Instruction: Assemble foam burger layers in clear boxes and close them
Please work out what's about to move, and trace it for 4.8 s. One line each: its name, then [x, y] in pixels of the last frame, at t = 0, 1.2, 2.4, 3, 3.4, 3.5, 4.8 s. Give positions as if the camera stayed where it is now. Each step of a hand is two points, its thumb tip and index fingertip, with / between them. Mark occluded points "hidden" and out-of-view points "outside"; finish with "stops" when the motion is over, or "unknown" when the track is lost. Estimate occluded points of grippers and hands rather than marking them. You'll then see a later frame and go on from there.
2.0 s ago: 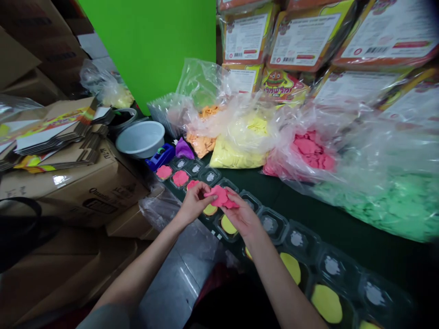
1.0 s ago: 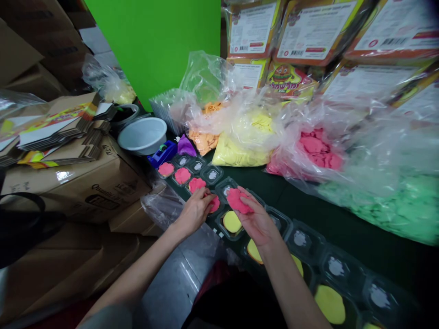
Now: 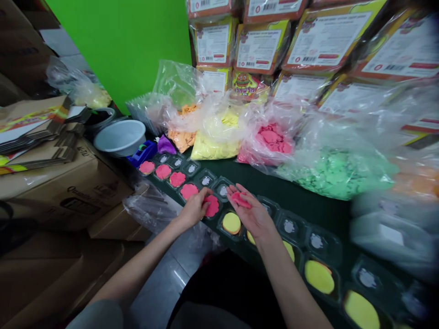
pink foam slice: [240, 199] [238, 203] [228, 220] stops
pink foam slice: hidden hidden hidden hidden [302, 159] [304, 178] [256, 233]
pink foam slice: hidden hidden hidden hidden [292, 164] [290, 186] [291, 241]
left hand: [209, 202]/[213, 196] [245, 208]/[234, 201] [282, 141]/[280, 139] [274, 136]/[273, 133] [323, 162]/[307, 163] [328, 180]/[312, 187] [272, 232]/[277, 227]
right hand: [238, 195]/[239, 185] [243, 208]/[244, 209] [313, 199]/[301, 195] [325, 181]/[311, 181] [335, 163]/[321, 161] [328, 179]/[318, 177] [330, 247]/[320, 237]

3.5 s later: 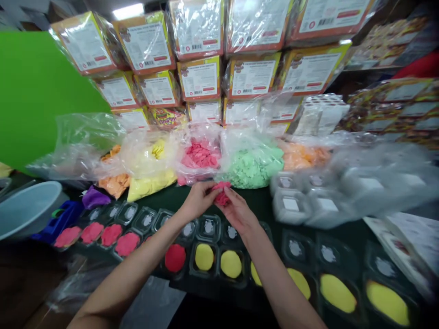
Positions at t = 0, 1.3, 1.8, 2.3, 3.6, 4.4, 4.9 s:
pink foam slice: [220, 188] [206, 259] [205, 258] stops
pink foam slice: [222, 196] [241, 252] [233, 260] [237, 271] [231, 261] stops
left hand: [225, 189]/[222, 196] [210, 254]/[214, 246] [236, 256]/[231, 255] [236, 273]/[244, 271] [190, 165]/[186, 159] [187, 163]/[193, 162] [202, 140]/[198, 141]
right hand: [224, 188]/[223, 186] [244, 249]/[240, 240] [254, 260]/[251, 242] [263, 267]/[258, 249] [230, 181]/[225, 178] [202, 172]/[196, 169] [205, 140]/[204, 141]

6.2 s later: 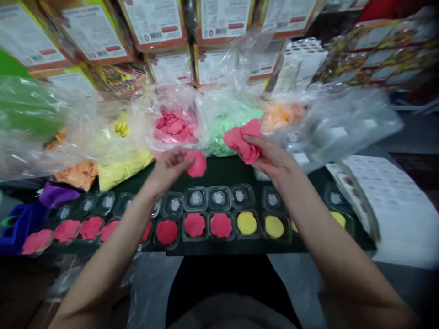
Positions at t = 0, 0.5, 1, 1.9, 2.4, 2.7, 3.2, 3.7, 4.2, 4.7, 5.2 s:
pink foam slice: [196, 164] [255, 222] [255, 219] [259, 221] stops
pink foam slice: hidden hidden hidden [296, 210] [294, 234] [286, 227] [287, 229] stops
pink foam slice: hidden hidden hidden hidden hidden hidden [305, 228] [327, 212] [324, 209] [345, 203] [317, 224]
bunch of pink foam slices: [245, 141] [314, 217] [306, 221] [301, 230] [345, 240] [340, 236] [323, 228] [334, 220] [329, 216] [342, 210] [373, 219]
left hand: [195, 156]/[191, 155] [251, 218]/[255, 219] [256, 225]/[253, 221] [308, 206]/[295, 204] [294, 227]/[300, 226] [284, 222]/[291, 219] [316, 211]/[303, 209] [330, 222]/[332, 206] [320, 214]/[325, 205] [351, 203]/[345, 203] [314, 217]/[319, 218]
right hand: [239, 135]/[241, 132] [314, 210]/[309, 203] [309, 215]/[302, 207] [304, 224]/[292, 208] [352, 232]/[338, 219] [345, 228]/[332, 216] [330, 219]/[318, 208] [340, 215]/[335, 203] [341, 203]/[328, 196] [352, 203]/[347, 198] [385, 214]/[383, 210]

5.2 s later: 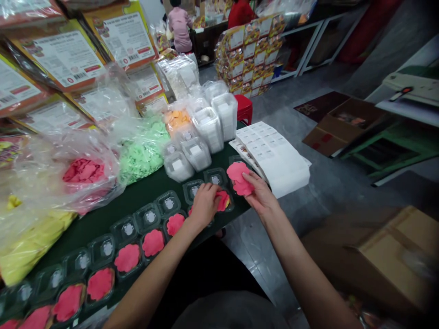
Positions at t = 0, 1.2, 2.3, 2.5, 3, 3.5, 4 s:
pink foam slice: hidden [230, 178] [244, 184] [243, 185] [246, 184] [246, 184] hidden
bunch of pink foam slices: [240, 178] [233, 183] [265, 168] [261, 171] [215, 188] [51, 172] hidden
left hand: [219, 195]/[222, 193] [217, 187]/[217, 183] [244, 178]/[248, 180] [241, 179]/[245, 176] [196, 168]/[207, 173] [60, 227]/[75, 221] [106, 116]/[111, 117]
right hand: [241, 172]/[244, 168] [232, 175]/[234, 171] [265, 167]/[268, 157] [261, 169]/[262, 159] [215, 182]/[215, 171] [42, 159]/[42, 160] [122, 121]/[124, 119]

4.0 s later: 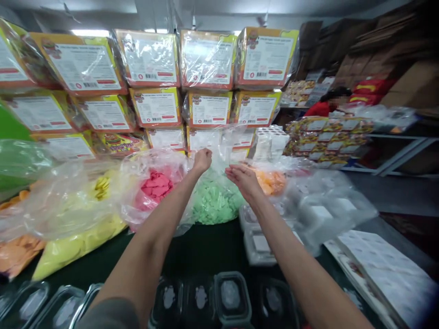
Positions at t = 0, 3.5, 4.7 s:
left hand: [209, 152]/[212, 154] [230, 193]/[225, 178] [215, 170]/[209, 166]
right hand: [230, 166]/[231, 165] [219, 138]/[220, 136] [217, 159]/[211, 167]

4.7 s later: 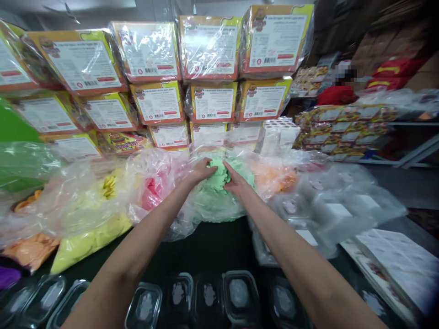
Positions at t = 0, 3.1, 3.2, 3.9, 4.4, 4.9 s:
bunch of green foam leaves: [218, 174] hidden hidden outside [100, 309] [92, 328]
left hand: [220, 167]/[214, 163] outside outside outside outside outside

